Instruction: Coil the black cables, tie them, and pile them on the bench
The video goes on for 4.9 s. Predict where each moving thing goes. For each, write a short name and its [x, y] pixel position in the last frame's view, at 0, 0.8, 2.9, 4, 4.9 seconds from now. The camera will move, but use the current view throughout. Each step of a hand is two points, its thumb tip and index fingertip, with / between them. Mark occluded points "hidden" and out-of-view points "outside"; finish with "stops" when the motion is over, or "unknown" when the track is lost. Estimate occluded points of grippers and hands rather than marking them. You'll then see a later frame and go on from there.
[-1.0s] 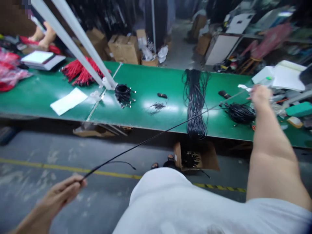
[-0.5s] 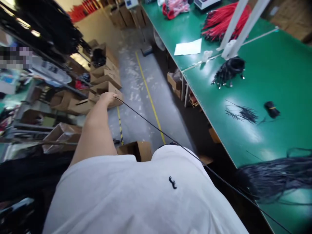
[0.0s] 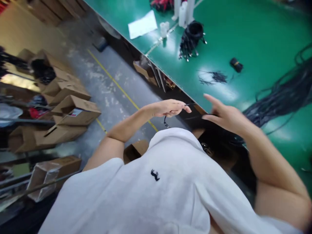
long black cable with plugs: [188, 105] [193, 105] [167, 111] [147, 83] [167, 91]
left hand: [186, 107]/[188, 112] [185, 109]/[190, 109] [160, 95]/[162, 97] [118, 69]/[116, 70] [143, 77]/[152, 78]
right hand: [198, 116]/[196, 102] [222, 129]/[217, 128] [197, 134]/[200, 138] [256, 133]/[252, 137] [249, 130]/[248, 133]

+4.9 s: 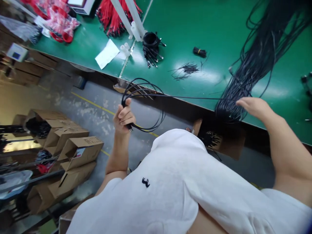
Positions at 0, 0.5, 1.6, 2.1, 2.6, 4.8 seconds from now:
long black cable with plugs: [144, 103] [173, 119] [143, 112] [151, 116] [159, 112] [214, 77]
left hand: [116, 102]/[123, 100] [173, 122]/[176, 127] [132, 106]/[136, 108] [144, 111]/[145, 121] [158, 120]/[162, 122] [193, 81]/[196, 81]
right hand: [235, 104]/[235, 107] [183, 120]/[188, 122] [218, 111]/[217, 112] [174, 118]/[175, 117] [205, 117]/[204, 112] [289, 68]/[296, 60]

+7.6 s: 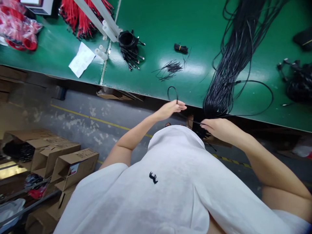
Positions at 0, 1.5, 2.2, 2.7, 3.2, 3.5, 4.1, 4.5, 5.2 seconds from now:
long black cable with plugs: [188, 117] [177, 113] [152, 106] [144, 103] [126, 107] [172, 118] [128, 107] [144, 109] [164, 114]
left hand: [180, 106]/[185, 107] [176, 114]/[177, 121] [160, 103]/[162, 107] [114, 90]/[129, 85] [131, 91]/[138, 89] [177, 121]/[179, 124] [102, 87]/[112, 75] [158, 106]/[162, 103] [175, 115]/[169, 120]

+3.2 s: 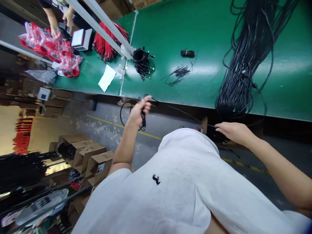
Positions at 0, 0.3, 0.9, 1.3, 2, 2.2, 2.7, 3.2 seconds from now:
long black cable with plugs: [139, 112] [180, 120] [141, 112] [153, 113] [171, 117] [182, 117] [273, 95] hidden
left hand: [142, 98]/[148, 96] [184, 122]/[187, 125] [119, 97]/[127, 87] [166, 109]/[170, 106] [181, 116]/[177, 122] [194, 137]/[190, 137] [212, 123]/[220, 117] [191, 122]/[189, 121]
right hand: [219, 128]/[216, 127] [197, 111]/[196, 113] [250, 105]/[245, 109] [193, 130]/[198, 132] [197, 121]/[195, 121] [189, 112]/[185, 119] [298, 96]/[286, 104] unknown

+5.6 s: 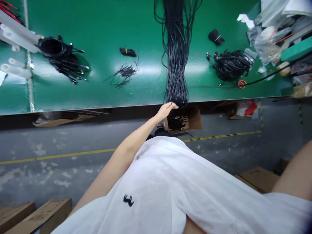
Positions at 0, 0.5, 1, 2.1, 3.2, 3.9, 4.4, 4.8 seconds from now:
long black cable with plugs: hidden [199, 74] [147, 106] [135, 138] [125, 133] [134, 132] [140, 132] [136, 128]
left hand: [174, 103]/[176, 108] [159, 78]/[167, 82] [135, 97]/[144, 96] [125, 137]/[136, 139] [100, 135]/[109, 129] [134, 132]/[144, 134] [129, 123]/[139, 130] [125, 125]/[127, 135]

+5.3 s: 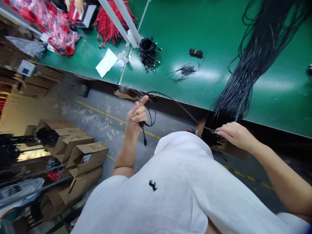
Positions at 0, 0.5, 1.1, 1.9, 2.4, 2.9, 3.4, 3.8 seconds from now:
long black cable with plugs: [150, 109] [184, 126] [161, 122] [181, 125] [173, 123] [162, 121] [160, 113] [169, 120]
left hand: [136, 101]/[143, 98] [176, 123]/[182, 129] [152, 109]/[157, 100] [182, 127]/[187, 133] [162, 114]/[168, 121] [167, 116]/[172, 112] [143, 106]/[147, 99] [177, 124]/[182, 122]
right hand: [221, 131]/[219, 133] [201, 109]/[197, 112] [236, 105]/[235, 104] [191, 123]/[193, 125] [217, 107]/[217, 110] [198, 138]/[197, 139] [222, 113]/[223, 118] [189, 134]/[191, 135]

